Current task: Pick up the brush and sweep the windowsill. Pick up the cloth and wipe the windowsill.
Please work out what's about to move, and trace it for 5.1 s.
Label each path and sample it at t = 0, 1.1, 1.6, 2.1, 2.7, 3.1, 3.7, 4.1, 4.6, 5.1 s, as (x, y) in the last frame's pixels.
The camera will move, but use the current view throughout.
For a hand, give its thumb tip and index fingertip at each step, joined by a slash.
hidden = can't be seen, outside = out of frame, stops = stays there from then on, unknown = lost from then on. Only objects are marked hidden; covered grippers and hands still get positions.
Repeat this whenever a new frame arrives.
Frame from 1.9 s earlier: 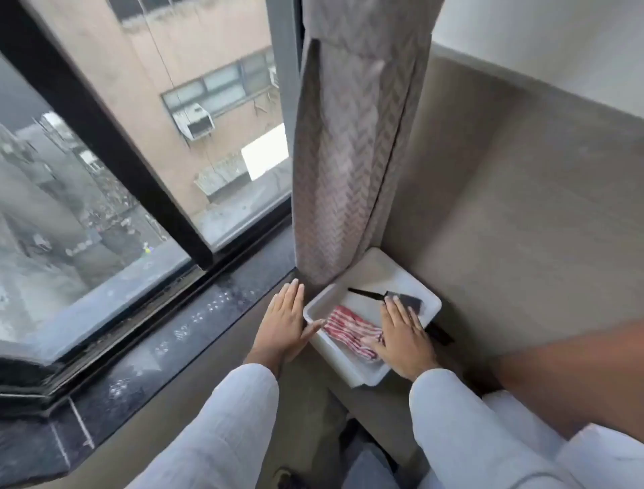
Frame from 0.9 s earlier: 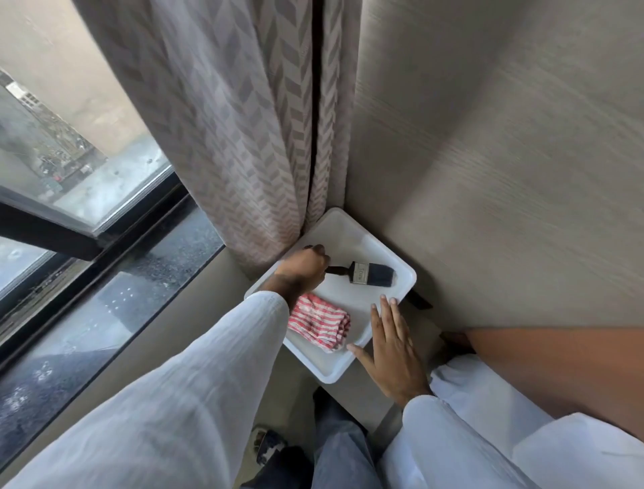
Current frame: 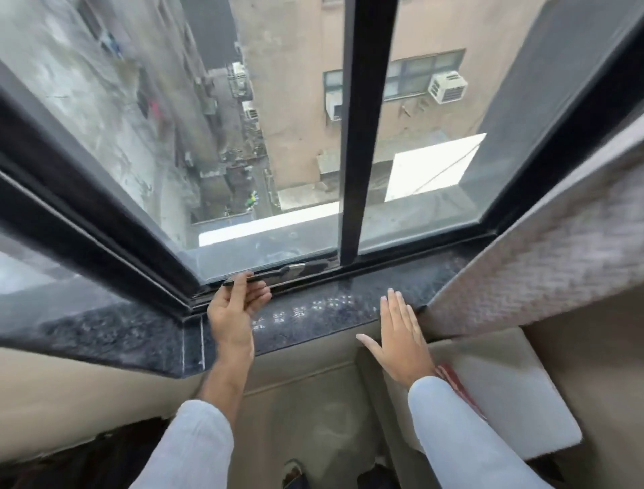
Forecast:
black-handled paintbrush: (286, 270) (173, 296) (238, 275) (316, 257) (416, 265) (428, 267) stops
red and white striped cloth: (456, 385) (456, 385) (456, 385) (456, 385) (456, 385) (458, 397) (460, 416) (465, 416) (428, 315) (319, 265)
left hand: (244, 278)/(254, 277) (165, 308)/(170, 303) (263, 290)/(265, 286) (309, 272)/(311, 263) (398, 275)/(402, 267) (400, 275)/(396, 271) (461, 382)/(466, 371) (470, 396)/(470, 390) (429, 323)/(430, 300) (304, 279)/(308, 265)
right hand: (359, 334)/(387, 299) (353, 344)/(384, 298) (353, 344)/(384, 298) (357, 344)/(383, 297) (382, 340)/(407, 303) (383, 342)/(408, 301) (472, 457)/(492, 439) (479, 419)/(490, 392) (422, 324)/(422, 313) (369, 342)/(388, 305)

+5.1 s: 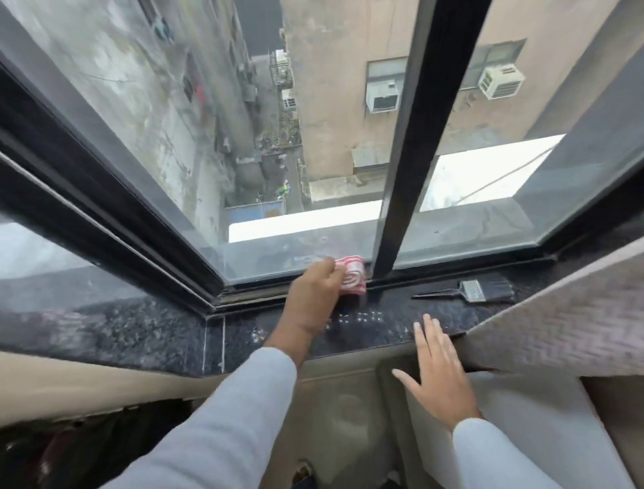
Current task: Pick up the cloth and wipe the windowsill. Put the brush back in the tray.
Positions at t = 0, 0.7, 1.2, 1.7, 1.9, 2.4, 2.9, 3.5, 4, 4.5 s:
red and white striped cloth: (347, 275) (242, 298) (345, 279) (227, 330) (273, 325) (404, 309) (386, 412) (523, 454) (492, 421) (492, 421)
left hand: (331, 290)/(335, 276) (236, 312)/(245, 293) (334, 293)/(347, 270) (237, 347)/(231, 337) (279, 332)/(276, 322) (396, 327)/(396, 309) (376, 411)/(374, 408) (509, 455)/(510, 454) (476, 421)/(475, 395) (316, 349)/(289, 324)
right hand: (395, 366)/(419, 326) (392, 370)/(419, 319) (400, 370)/(422, 318) (409, 363)/(439, 315) (408, 365)/(440, 315) (431, 372)/(442, 316) (486, 403)/(471, 358) outside (491, 439)/(512, 405) (387, 353)/(401, 321)

